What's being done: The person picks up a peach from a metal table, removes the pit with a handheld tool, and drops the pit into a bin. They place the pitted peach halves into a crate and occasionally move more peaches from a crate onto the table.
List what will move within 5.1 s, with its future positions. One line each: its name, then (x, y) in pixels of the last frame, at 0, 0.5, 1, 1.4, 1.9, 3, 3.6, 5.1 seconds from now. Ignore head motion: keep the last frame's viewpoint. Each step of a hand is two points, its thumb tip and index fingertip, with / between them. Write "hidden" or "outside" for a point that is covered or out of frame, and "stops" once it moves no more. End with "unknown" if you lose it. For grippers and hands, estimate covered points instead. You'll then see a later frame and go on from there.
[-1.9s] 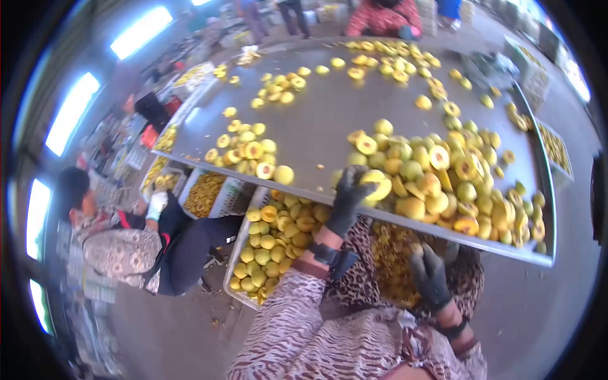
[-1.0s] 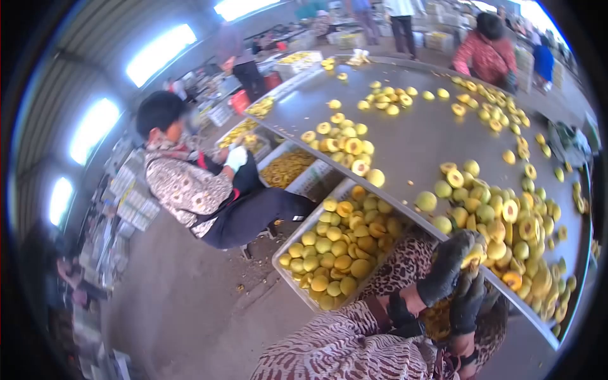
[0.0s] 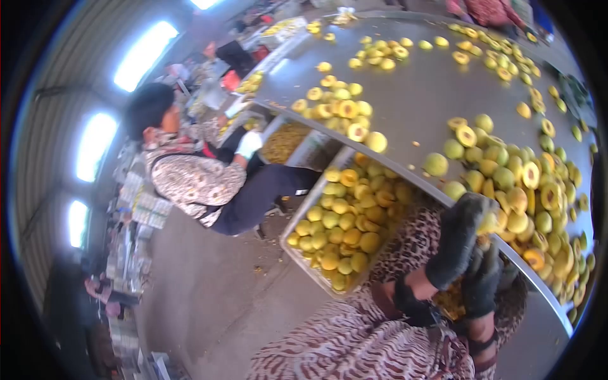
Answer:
pitting tool: (483, 242) (487, 249) (502, 270) (500, 274) (479, 278) (526, 248) (504, 260) (501, 264)
yellow peach half: (487, 222) (501, 235) (517, 258) (520, 272) (391, 200) hidden hidden hidden
yellow peach half: hidden hidden hidden hidden hidden (507, 237) (500, 249) (504, 258)
left hand: (480, 207)/(487, 211) (495, 213)/(502, 219) (516, 217)/(520, 242) (532, 231)/(531, 261) (380, 171)/(391, 180) (499, 248)/(508, 222) (495, 238)/(507, 233) (507, 245)/(514, 245)
right hand: (474, 246)/(480, 233) (484, 251)/(480, 245) (490, 276)/(492, 258) (484, 277)/(480, 261) (473, 280)/(471, 283) (511, 251)/(507, 248) (495, 271)/(498, 271) (493, 271)/(493, 269)

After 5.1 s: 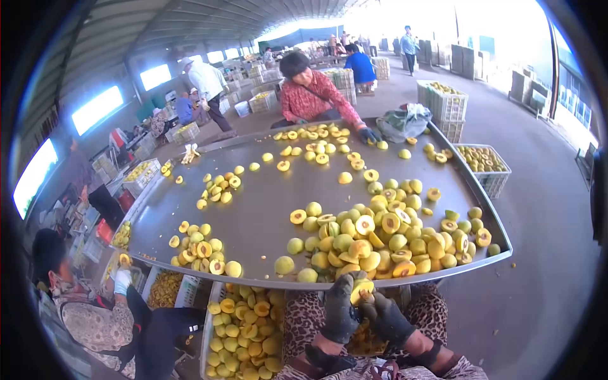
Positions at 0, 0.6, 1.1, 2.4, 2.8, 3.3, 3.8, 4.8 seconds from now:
pitting tool: (367, 296) (362, 311) (372, 308) (366, 323) (363, 295) (364, 310) (374, 315) (388, 291)
yellow peach half: (361, 292) (360, 298) (378, 295) hidden hidden hidden hidden hidden
yellow-green peach half: (295, 246) (295, 246) (295, 246) (293, 242) (358, 287) (365, 299) hidden hidden
left hand: (354, 284)/(364, 279) (347, 279)/(366, 288) (367, 284)/(373, 283) (297, 244)/(298, 236) (341, 283)/(354, 271) (347, 284)/(362, 289) (289, 278)/(280, 276) (380, 280)/(384, 268)
right hand: (363, 305)/(365, 303) (358, 319)/(353, 318) (366, 320)/(361, 322) (365, 325)/(373, 325) (356, 305)/(352, 307) (360, 320)/(362, 312) (368, 322)/(377, 324) (381, 304)/(382, 297)

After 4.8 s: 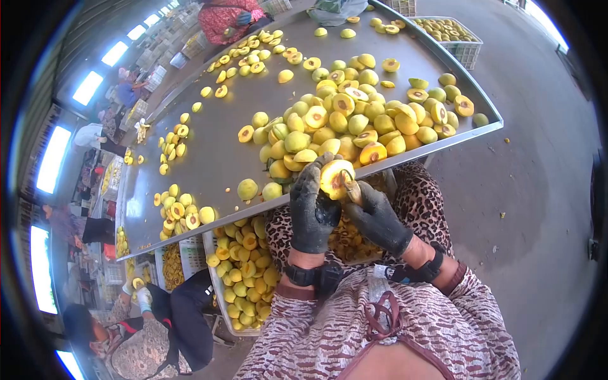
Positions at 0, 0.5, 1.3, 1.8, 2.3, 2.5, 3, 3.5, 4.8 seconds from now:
pitting tool: (351, 187) (353, 202) (341, 200) (339, 203) (336, 224) (335, 234) (355, 229) (349, 213) (340, 226)
yellow peach half: (336, 179) (341, 188) (327, 188) (328, 191) (327, 209) (327, 218) hidden hidden hidden
yellow-green peach half: (247, 189) (247, 189) (247, 189) (247, 189) (247, 189) (247, 189) (247, 189) (237, 178) (316, 219)
left hand: (329, 177)/(333, 161) (311, 174)/(334, 171) (308, 175)/(328, 171) (303, 177)/(324, 172) (342, 194)/(340, 193) (296, 194)/(326, 205) (199, 242)/(211, 244) (243, 178)/(241, 168) (296, 205)/(320, 204)
right hand: (347, 206)/(346, 196) (341, 211)/(340, 199) (328, 211)/(329, 205) (326, 212)/(330, 209) (329, 243)/(321, 227) (325, 252)/(313, 237) (352, 231)/(352, 230) (333, 225)/(341, 218) (335, 240)/(341, 241)

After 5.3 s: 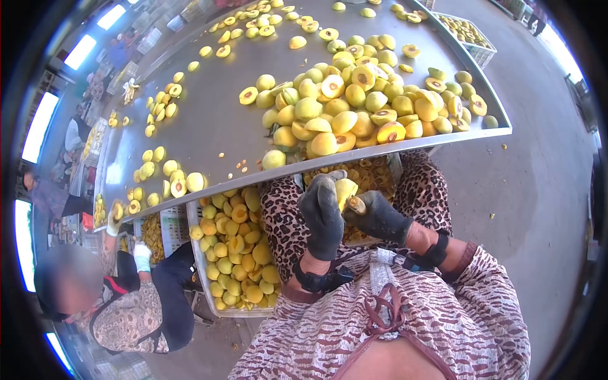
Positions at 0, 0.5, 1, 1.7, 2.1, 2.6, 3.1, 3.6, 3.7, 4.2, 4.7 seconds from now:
pitting tool: (355, 204) (355, 202) (354, 201) (348, 201) (360, 211) (370, 200) (358, 206) (356, 212) (355, 210) (361, 212) (358, 215)
yellow-green peach half: (344, 193) (351, 194) (358, 190) (366, 184) (368, 190) (280, 192) hidden hidden hidden hidden hidden
left hand: (324, 182)/(341, 178) (330, 176)/(346, 178) (345, 175)/(350, 177) (346, 165)/(349, 169) (343, 163)/(365, 172) (240, 183)/(270, 176) (199, 207)/(196, 206) (209, 207)/(204, 205) (206, 214)/(200, 213) (200, 237)/(198, 240) (210, 206)/(199, 203)
right hand: (345, 213)/(349, 213) (349, 204)/(355, 207) (347, 215)/(349, 210) (329, 217)/(321, 204) (342, 226)/(330, 204) (349, 215)/(345, 212) (348, 222)/(347, 221) (349, 223)/(352, 217) (347, 222)/(354, 218) (350, 233)/(349, 227) (350, 224)/(350, 220)

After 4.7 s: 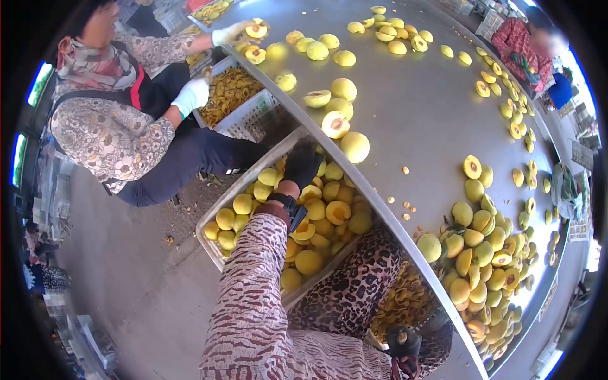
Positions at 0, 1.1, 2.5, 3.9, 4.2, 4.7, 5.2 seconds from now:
pitting tool: (402, 337) (407, 345) (407, 331) (402, 359) (396, 353) (401, 354) (405, 342)
left hand: (319, 157)/(313, 141) (358, 229)/(366, 209) (368, 196)/(361, 193) (286, 189)/(283, 185) (308, 230)/(302, 214) (371, 195)/(366, 190) (368, 189)/(364, 180)
right hand: (390, 333)/(393, 331) (397, 343)/(401, 339) (400, 330)/(405, 326) (396, 355)/(400, 353) (391, 351)/(396, 348) (398, 351)/(401, 348) (403, 341)/(410, 337)

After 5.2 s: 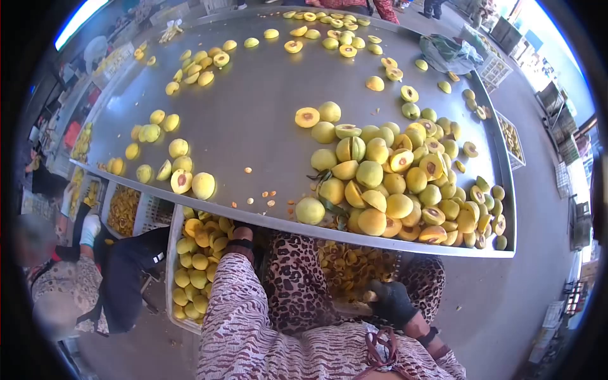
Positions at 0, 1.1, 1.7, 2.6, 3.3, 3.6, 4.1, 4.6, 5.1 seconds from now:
pitting tool: (370, 296) (411, 262) (387, 259) (363, 270) (356, 295) (345, 303) (325, 316) (369, 304) (376, 289)
yellow peach half: (329, 112) (355, 138) (393, 255) (354, 267) (352, 290) (359, 330) (284, 299) hidden hidden
left hand: (255, 201)/(249, 196) (357, 140)/(351, 123) (386, 268)/(387, 227) (329, 249)/(355, 248) (338, 272)/(352, 273) (352, 316)/(356, 309) (235, 281)/(275, 279) (267, 212)/(263, 208) (232, 228)/(233, 225)
right hand: (368, 297)/(370, 289) (397, 273)/(398, 268) (370, 273)/(368, 270) (354, 283)/(354, 281) (333, 308)/(332, 299) (333, 334)/(325, 310) (317, 326)/(312, 319) (357, 310)/(360, 309) (358, 293)/(363, 294)

